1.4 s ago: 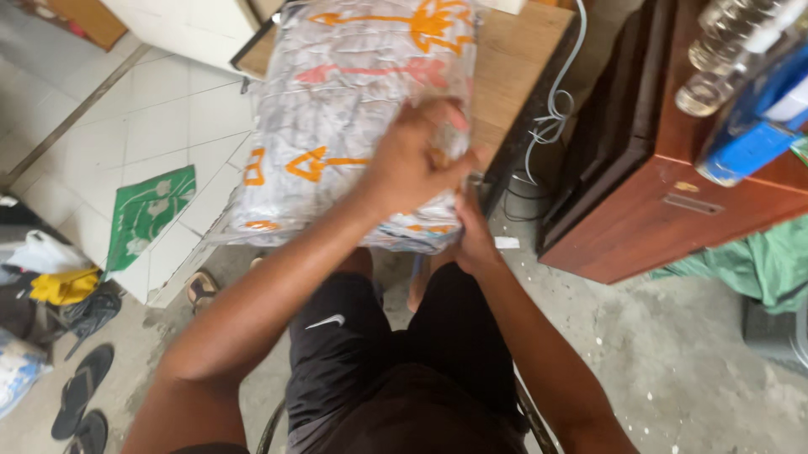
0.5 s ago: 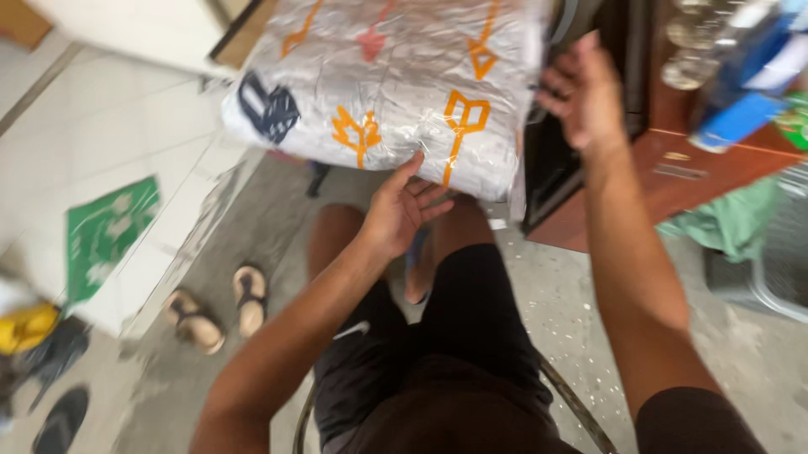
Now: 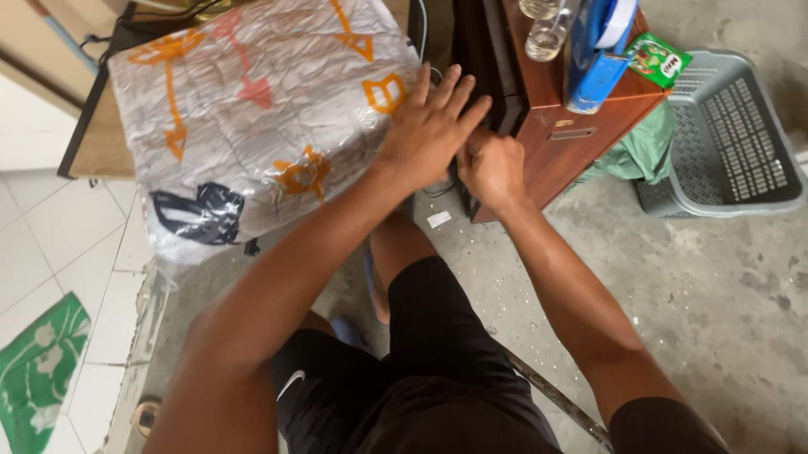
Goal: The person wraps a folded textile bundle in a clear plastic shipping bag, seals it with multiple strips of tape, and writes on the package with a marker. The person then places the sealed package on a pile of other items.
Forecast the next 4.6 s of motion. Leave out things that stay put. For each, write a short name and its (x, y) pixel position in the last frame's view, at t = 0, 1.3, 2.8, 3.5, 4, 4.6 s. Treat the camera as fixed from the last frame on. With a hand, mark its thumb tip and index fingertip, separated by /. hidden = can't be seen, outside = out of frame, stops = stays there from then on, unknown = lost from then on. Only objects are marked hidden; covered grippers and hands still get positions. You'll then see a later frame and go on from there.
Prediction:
clear tape strip: hidden (612, 73) (447, 150) (411, 156) hidden hidden
left hand: (451, 151)/(475, 109) (456, 131)/(460, 126) (445, 139)/(455, 140) (465, 111)/(473, 109) (419, 138)/(440, 75) (425, 155)/(440, 81)
right hand: (459, 139)/(459, 133) (614, 69)/(603, 76) (458, 147)/(435, 177) (416, 155)/(402, 173) (608, 81)/(594, 90) (646, 46)/(637, 48)

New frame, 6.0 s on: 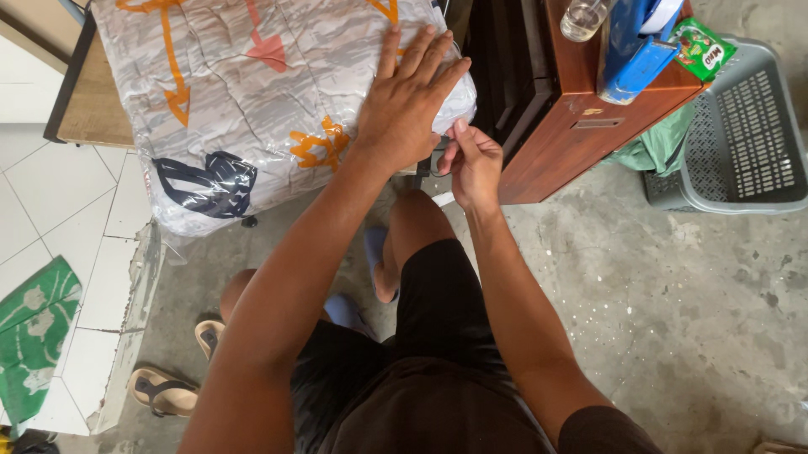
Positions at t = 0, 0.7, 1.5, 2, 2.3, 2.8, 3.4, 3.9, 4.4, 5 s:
arrow-print textile bundle in clear plastic bag: (278, 82) (270, 77) (269, 73) (270, 75) (281, 79) (285, 76) (282, 75) (289, 70) (309, 92) (301, 77)
clear tape strip: hidden hidden (660, 49) (535, 140) (466, 138) (459, 109) hidden hidden hidden hidden
left hand: (435, 133)/(463, 60) (445, 131)/(462, 56) (442, 138)/(465, 56) (453, 139)/(472, 67) (461, 146)/(459, 112) (447, 122)/(433, 123) (437, 135)/(441, 77) (337, 123)/(313, 59) (311, 250)/(294, 225) (365, 341)/(365, 324)
right hand: (466, 122)/(452, 137) (557, 98)/(553, 100) (676, 43)/(668, 46) (561, 125)/(545, 126) (483, 142)/(478, 131) (462, 124)/(472, 83) (438, 109)/(460, 56) (526, 74)/(535, 55) (467, 121)/(462, 122) (547, 115)/(549, 134)

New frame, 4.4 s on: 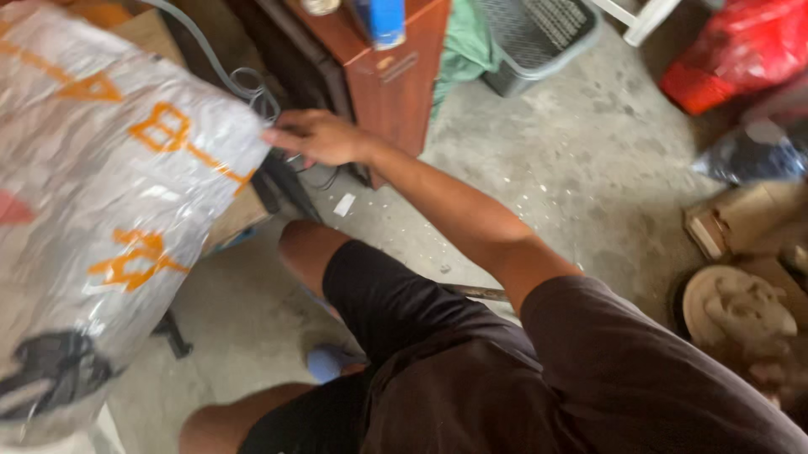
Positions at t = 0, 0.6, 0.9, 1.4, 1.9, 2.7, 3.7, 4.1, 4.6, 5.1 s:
arrow-print textile bundle in clear plastic bag: (88, 208) (76, 198) (76, 198) (76, 198) (92, 241) (91, 232) (101, 240) (95, 248) (94, 245) (76, 247)
left hand: (199, 344)/(164, 335) (311, 379)/(302, 366) (345, 385)/(342, 374) (65, 453)/(71, 445) (195, 382)/(150, 378) (82, 447)/(86, 432) (173, 328)/(121, 348) outside (6, 444)/(20, 428) (295, 220)/(267, 189)
right hand: (268, 135)/(275, 136) (321, 90)/(345, 101) outside (260, 68)/(263, 60) (172, 59)/(170, 35) (304, 154)/(304, 155) (270, 225)/(252, 175) (288, 204)/(286, 198) (295, 193)/(292, 191) (303, 200)/(295, 196)

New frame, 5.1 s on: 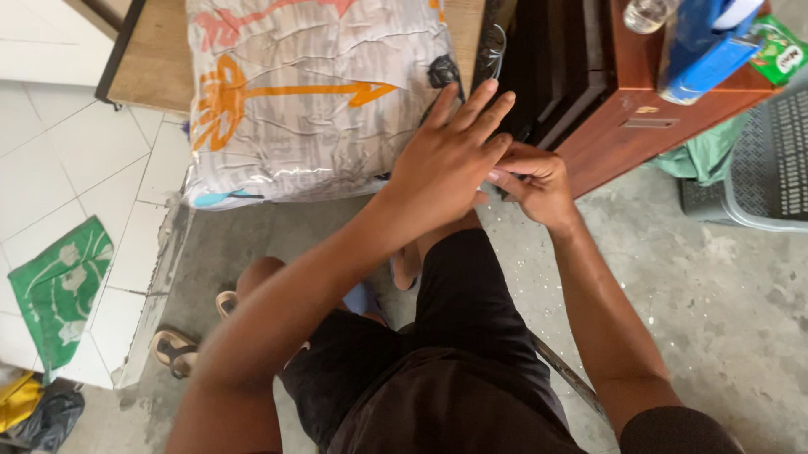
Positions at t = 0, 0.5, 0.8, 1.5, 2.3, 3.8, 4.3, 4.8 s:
arrow-print textile bundle in clear plastic bag: (322, 82) (309, 58) (306, 53) (302, 55) (320, 83) (331, 69) (324, 64) (329, 85)
left hand: (480, 187)/(485, 146) (474, 161)/(484, 154) (476, 161)/(489, 163) (478, 159)/(487, 149) (461, 162)/(477, 164) (451, 195)/(473, 112) (442, 184)/(479, 108) (438, 156)/(459, 126)
right hand: (487, 174)/(485, 166) (527, 141)/(525, 132) (791, 2)/(769, 23) (729, 58)/(718, 61) (507, 191)/(520, 184) (583, 46)/(583, 41) (755, 26)/(748, 32) (711, 66)/(693, 75)

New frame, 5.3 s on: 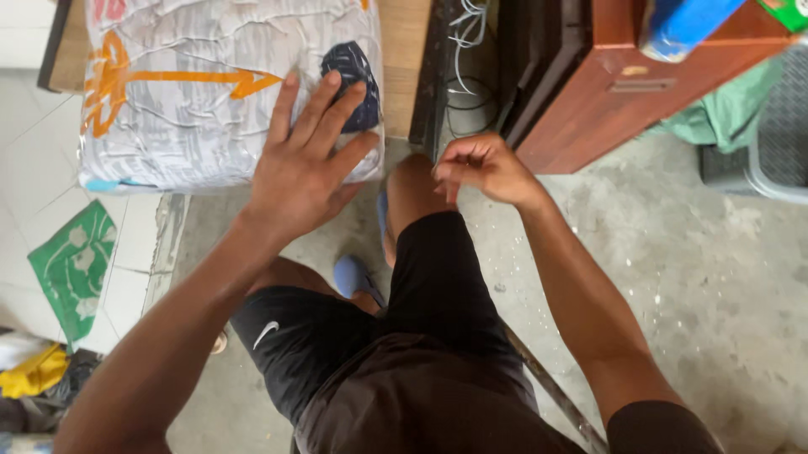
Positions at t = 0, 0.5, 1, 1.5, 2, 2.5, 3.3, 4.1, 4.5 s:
arrow-print textile bundle in clear plastic bag: (227, 76) (214, 110) (211, 112) (207, 118) (212, 77) (231, 53) (243, 21) (256, 14) outside
clear tape strip: (438, 174) (361, 192) (348, 168) hidden hidden hidden hidden hidden hidden
left hand: (356, 185)/(371, 143) (320, 207)/(332, 174) (322, 206)/(332, 179) (328, 214)/(329, 181) (339, 215)/(314, 129) (113, 108)/(113, 111) (388, 160)/(437, 69) (405, 141)/(458, 67) (449, 104)/(499, 13)
right hand: (445, 171)/(446, 177) (367, 194)/(367, 188) (345, 181)/(357, 174) (337, 176)/(306, 189) (365, 162)/(348, 158) (363, 197)/(368, 155) (415, 155)/(443, 132) (397, 139)/(445, 146) (446, 110)/(487, 99)

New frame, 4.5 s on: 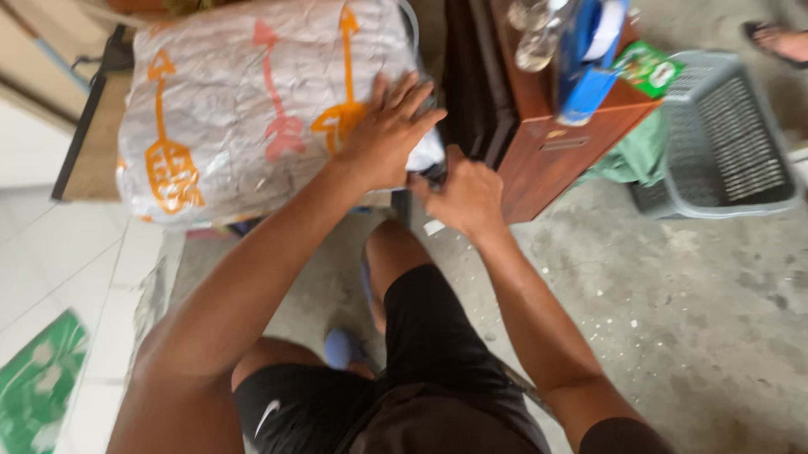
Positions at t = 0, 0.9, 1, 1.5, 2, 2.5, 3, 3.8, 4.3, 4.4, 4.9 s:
arrow-print textile bundle in clear plastic bag: (271, 111) (255, 140) (253, 139) (253, 138) (247, 138) (241, 140) (244, 134) (263, 126) (260, 130) (260, 130) (253, 137)
clear tape strip: hidden hidden hidden hidden hidden hidden (584, 90) (455, 161) (444, 164) stops
left hand: (417, 175)/(445, 107) (336, 163)/(279, 91) (400, 195)/(377, 109) (425, 147)/(442, 108) (437, 142)/(441, 125) (437, 135)/(447, 123) (446, 132)/(448, 130) (441, 157)/(438, 159) (439, 161)/(435, 156) (438, 163)/(434, 155) (439, 161)/(442, 162)
right hand: (416, 179)/(447, 168) (451, 130)/(462, 131) (456, 129)/(464, 140) (465, 132)/(475, 135) (620, 31)/(611, 61) (618, 38)/(611, 49) (587, 87)/(570, 94) (470, 166)/(457, 176) (457, 166)/(448, 179) (454, 166)/(446, 180) (453, 165)/(437, 190)

